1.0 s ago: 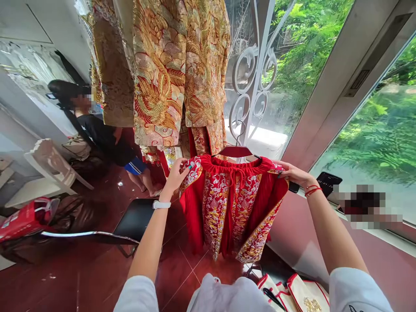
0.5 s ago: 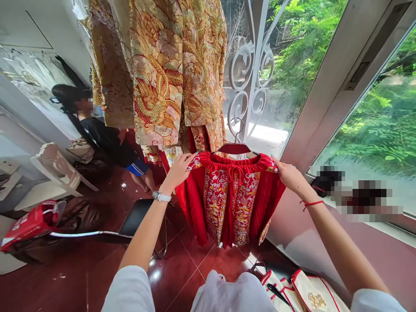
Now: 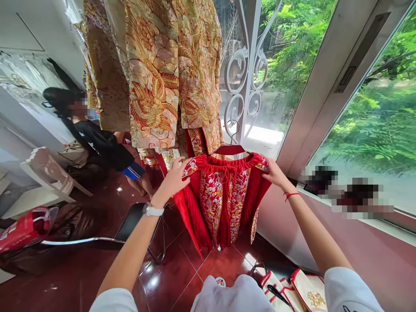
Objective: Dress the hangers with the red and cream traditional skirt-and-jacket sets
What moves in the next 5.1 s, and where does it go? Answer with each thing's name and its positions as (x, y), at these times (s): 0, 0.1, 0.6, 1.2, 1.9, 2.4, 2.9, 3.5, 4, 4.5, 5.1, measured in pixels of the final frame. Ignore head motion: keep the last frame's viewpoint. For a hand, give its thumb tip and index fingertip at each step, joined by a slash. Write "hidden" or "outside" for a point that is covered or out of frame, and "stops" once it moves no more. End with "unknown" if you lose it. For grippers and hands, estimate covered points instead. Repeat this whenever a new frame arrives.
red embroidered pleated skirt: (222, 198) (224, 199) (228, 198) (232, 195) (229, 195) (230, 199) (227, 199) (228, 195) (232, 197) stops
left hand: (187, 175)/(191, 159) (187, 175)/(191, 161) (182, 180)/(193, 160) (198, 187)/(196, 166) (208, 175)/(205, 178) (204, 177)/(202, 173) (250, 154)/(252, 156) (251, 155)/(252, 158) (251, 154)/(252, 159) (252, 155)/(255, 159) (253, 155)/(256, 157)
right hand: (264, 173)/(259, 157) (267, 170)/(263, 157) (273, 164)/(267, 158) (270, 172)/(265, 154) (259, 170)/(261, 174) (273, 166)/(270, 166) (269, 160)/(268, 162) (266, 174)/(273, 168) (283, 170)/(273, 161) (266, 181)/(270, 179) (281, 172)/(275, 174)

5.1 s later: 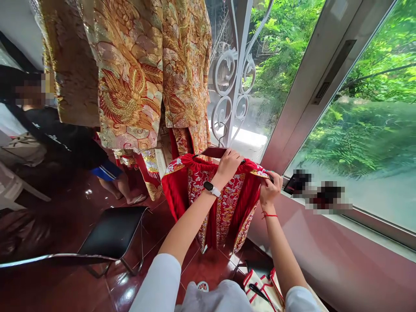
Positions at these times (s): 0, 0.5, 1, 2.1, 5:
red embroidered pleated skirt: (218, 201) (220, 202) (222, 200) (216, 196) (224, 186)
left hand: (240, 159)/(242, 161) (239, 159)/(241, 162) (239, 159)/(241, 163) (181, 163)/(177, 164) (174, 254)/(172, 237)
right hand: (265, 176)/(260, 178) (260, 178)/(257, 176) (267, 173)/(260, 172) (241, 158)/(233, 152) (243, 272)/(233, 267)

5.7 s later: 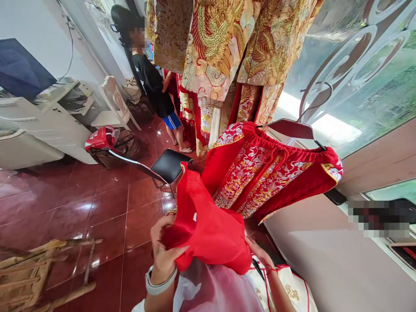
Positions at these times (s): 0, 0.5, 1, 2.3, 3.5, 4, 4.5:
red embroidered pleated skirt: (266, 173) (266, 173) (266, 173) (266, 173) (271, 192) (268, 190) (262, 182)
red embroidered jacket: (208, 225) (188, 240) (205, 233) (169, 210) (196, 176) (189, 159) (191, 166)
right hand: (242, 232)/(240, 230) (249, 219)/(249, 213) (258, 242)/(271, 229) (259, 186)/(267, 166) (323, 179)/(318, 167) (330, 182)/(318, 171) (324, 179)/(319, 167)

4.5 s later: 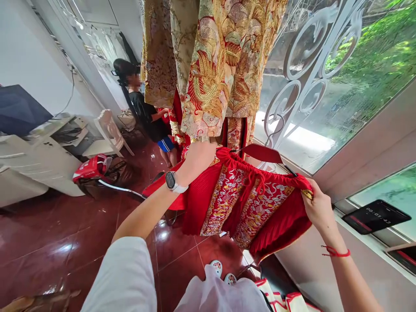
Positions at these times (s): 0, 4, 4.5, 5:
red embroidered pleated skirt: (250, 199) (287, 246) stops
red embroidered jacket: (179, 191) (207, 208) (217, 203) (235, 187)
left hand: (211, 149)/(210, 151) (228, 163)/(210, 161) (228, 165)/(223, 165) (229, 162)/(240, 156)

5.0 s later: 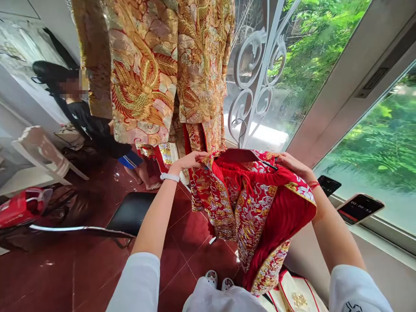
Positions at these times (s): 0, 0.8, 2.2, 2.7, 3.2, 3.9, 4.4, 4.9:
red embroidered pleated skirt: (266, 212) hidden (249, 218) (249, 218) (244, 219) (236, 227) (234, 200) (234, 200)
red embroidered jacket: (213, 192) (216, 181) (217, 177) (228, 180) (207, 179) (229, 193) (223, 190) (226, 191)
right hand: (269, 160)/(265, 159) (278, 160)/(275, 159) (284, 189)/(291, 177) unknown

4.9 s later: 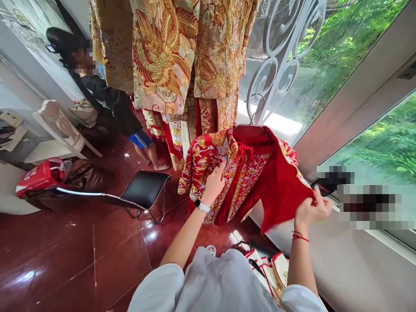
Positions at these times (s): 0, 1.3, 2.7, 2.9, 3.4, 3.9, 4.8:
left hand: (222, 177)/(225, 159) (198, 136)/(198, 140) (234, 126)/(231, 129) (239, 132)/(237, 134) (198, 153)/(193, 150) (187, 154)/(181, 150) (188, 171)/(185, 164)
right hand: (306, 198)/(310, 186) (286, 150)/(283, 147) (271, 120)/(265, 129) (268, 131)/(263, 126) (269, 172)/(268, 160) unknown

